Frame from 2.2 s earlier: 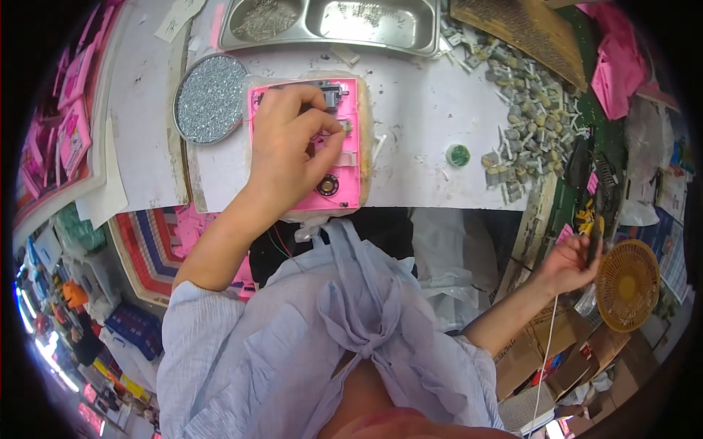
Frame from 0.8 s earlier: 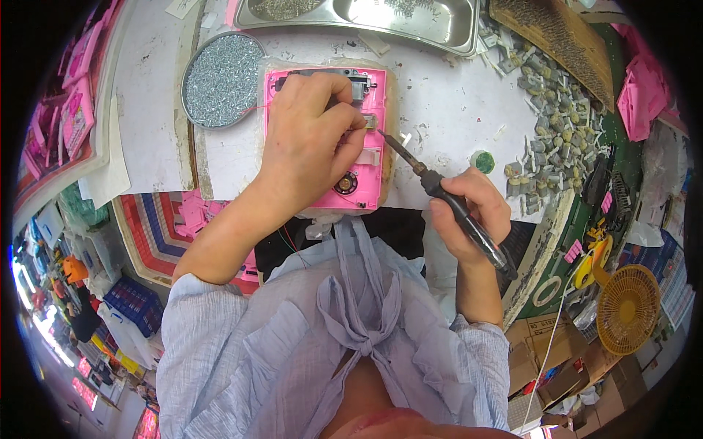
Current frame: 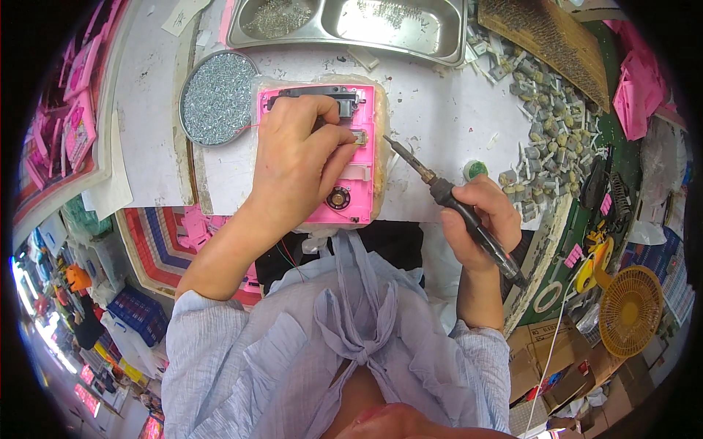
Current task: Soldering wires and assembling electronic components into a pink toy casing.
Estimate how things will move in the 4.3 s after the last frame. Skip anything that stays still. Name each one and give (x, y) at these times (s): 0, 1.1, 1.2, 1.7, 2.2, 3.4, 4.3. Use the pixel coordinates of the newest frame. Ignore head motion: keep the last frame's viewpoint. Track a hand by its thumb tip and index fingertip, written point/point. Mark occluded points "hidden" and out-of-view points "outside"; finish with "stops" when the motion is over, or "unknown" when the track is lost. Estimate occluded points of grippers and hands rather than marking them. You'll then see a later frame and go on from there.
black soldering iron: (455, 205) (431, 202) (439, 201) (451, 200) (452, 193) (449, 204) (446, 204)
thin red wire: (253, 124) (253, 124) (253, 124) (253, 124) (273, 123) (262, 113) (272, 106)
left hand: (346, 149)/(346, 136) (351, 142)/(349, 133) (352, 142)/(348, 133) (352, 144)/(344, 129) (266, 134)/(262, 114) (253, 113)/(252, 101) (253, 116)/(259, 107)
right hand: (438, 208)/(459, 189) (415, 200)/(430, 184) (422, 200)/(439, 185) (434, 201)/(456, 183) (434, 194)/(458, 177) (430, 206)/(453, 189) (428, 206)/(452, 188)

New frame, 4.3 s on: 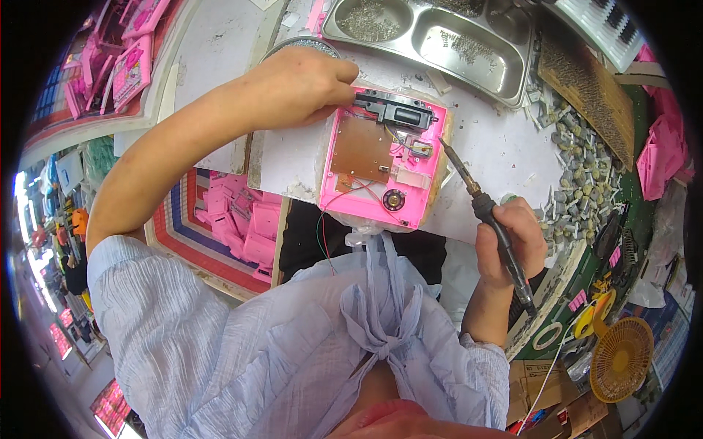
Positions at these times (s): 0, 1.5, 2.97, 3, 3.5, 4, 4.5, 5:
black soldering iron: (491, 222) (431, 139) (484, 171) (484, 176) (451, 206) (449, 202) (444, 202) (452, 206)
thin red wire: (354, 101) (391, 126) (388, 135) (387, 134) (387, 127) stops
left hand: (330, 105)/(338, 99) (386, 126)/(386, 116) (388, 141)/(381, 132) (387, 140)/(380, 131) (383, 136)/(373, 128) unknown
right hand: (474, 221)/(500, 209) (401, 153)/(418, 102) (458, 176)/(481, 148) (458, 180)/(480, 152) (435, 201)/(446, 178) (431, 198)/(441, 176) (431, 196)/(436, 180) (436, 200)/(444, 181)

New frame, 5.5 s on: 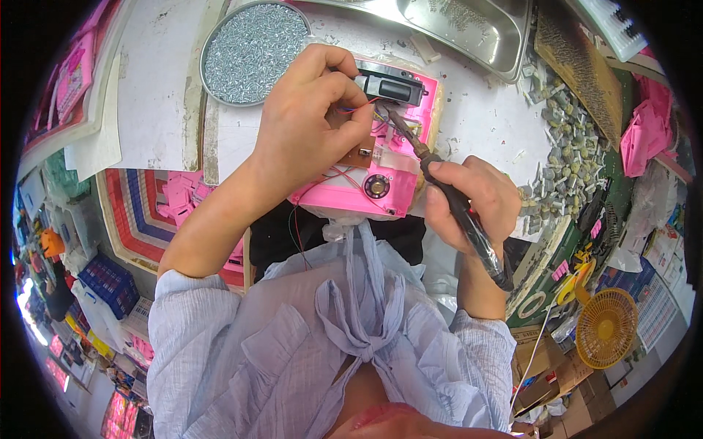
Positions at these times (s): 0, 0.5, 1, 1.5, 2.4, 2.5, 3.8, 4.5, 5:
black soldering iron: (446, 189) (442, 181) (443, 182) (466, 201) (524, 227) (522, 226) (514, 214) (462, 239) (474, 243)
thin red wire: (369, 103) (368, 102) (369, 101) (367, 103) (351, 97) stops
thin red speaker wire: (343, 175) (343, 175) (343, 175) (343, 175) (358, 184) (366, 174) hidden hidden (374, 173)
left hand: (362, 109)/(356, 101) (363, 107)/(357, 98) (364, 107)/(357, 98) (365, 109)/(354, 100) (353, 167)/(359, 154) (358, 171)/(367, 157) (376, 164)/(380, 154) unknown
right hand: (430, 182)/(440, 164) (424, 175)/(434, 156) (424, 177)/(434, 156) (443, 193)/(459, 174) (498, 215)/(520, 201) (498, 215)/(520, 202) (470, 214)/(495, 184) (434, 234)/(439, 214) (449, 237)/(457, 217)

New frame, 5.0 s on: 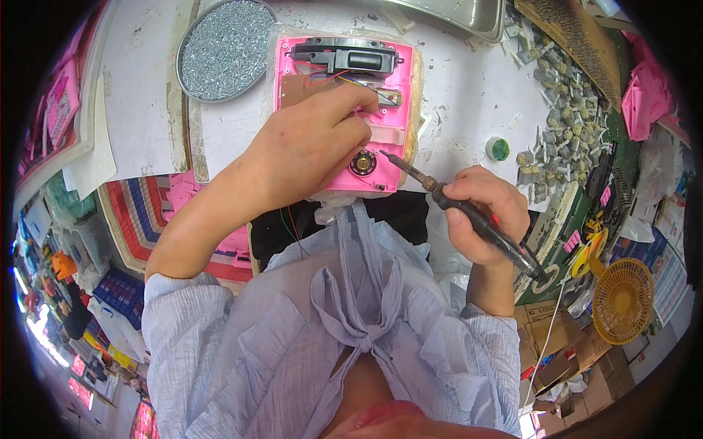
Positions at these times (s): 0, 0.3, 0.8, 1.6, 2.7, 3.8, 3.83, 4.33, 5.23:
black soldering iron: (461, 209) (465, 210) (453, 207) (579, 248) hidden (623, 204) stops
small metal motor: hidden hidden hidden hidden hidden hidden hidden (546, 92) (486, 109)
left hand: (351, 148)/(359, 135) (354, 151)/(361, 140) (354, 151)/(363, 140) (337, 148)/(343, 136) (327, 149)/(344, 135) (343, 152)/(368, 131) (341, 152)/(366, 131) (320, 144)/(344, 125) (343, 143)/(347, 127)
right hand: (445, 209)/(451, 187) (447, 210)/(453, 188) (435, 208)/(439, 187) (582, 245)/(586, 226) (625, 214)/(618, 211) (398, 157)/(399, 128) (414, 153)/(418, 122) (537, 92)/(552, 93) (480, 131)/(486, 106)

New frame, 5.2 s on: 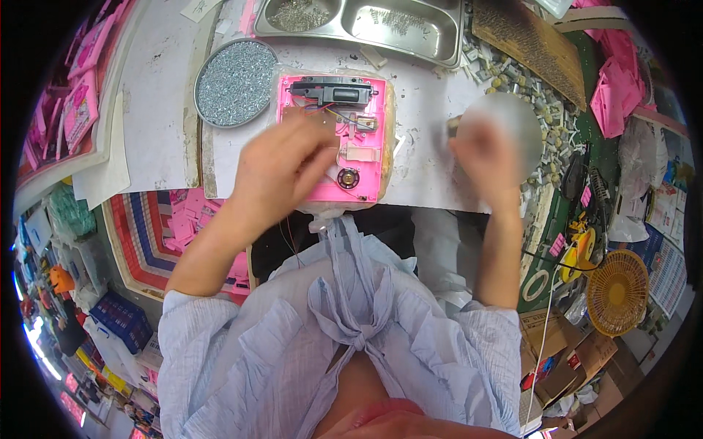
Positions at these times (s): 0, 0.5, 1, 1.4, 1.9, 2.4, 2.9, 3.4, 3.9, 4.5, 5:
pink casing back cover: hidden hidden hidden hidden hidden hidden hidden (602, 99) (623, 91) (615, 102) (245, 64)
left hand: (334, 160)/(337, 147) (345, 127)/(349, 114) (346, 136)/(355, 122) (345, 137)/(362, 123) (348, 136)/(359, 124) (361, 121)/(362, 110) (339, 124)/(347, 111) (334, 127)/(347, 115) (336, 151)/(354, 121) (347, 153)/(369, 124) (185, 62)/(220, 51)
right hand: (450, 147)/(454, 125) (388, 134)/(393, 126) (372, 126)/(390, 123) (374, 122)/(391, 121) (377, 123)/(396, 122) (386, 122)/(392, 125) (432, 105)/(434, 100) (596, 116)/(602, 115) (622, 104)/(630, 120) (587, 167)/(617, 148) (387, 73)/(386, 17)

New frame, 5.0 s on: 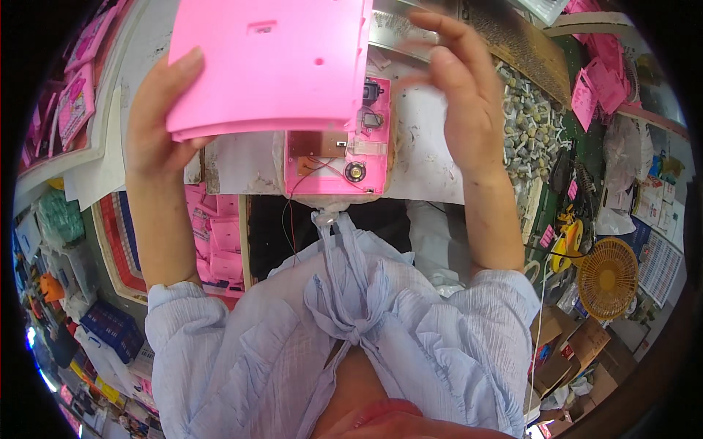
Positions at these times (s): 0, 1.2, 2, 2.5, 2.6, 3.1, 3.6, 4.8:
pink casing back cover: (269, 55) (355, 132) (341, 133) stops
left hand: (206, 49)/(238, 42) (315, 153)/(301, 95) (294, 158)/(290, 131) (239, 82)/(232, 83) (236, 80)/(227, 83) (279, 91)/(271, 94) (296, 92)/(289, 88) (342, 152)/(347, 140)
right hand: (406, 73)/(406, 22) (393, 174)/(419, 133) (376, 161)/(365, 129) (296, 65)/(307, 58) (264, 54)/(271, 48) (359, 47)/(371, 49) (398, 74)/(407, 75) (379, 76)/(384, 72)

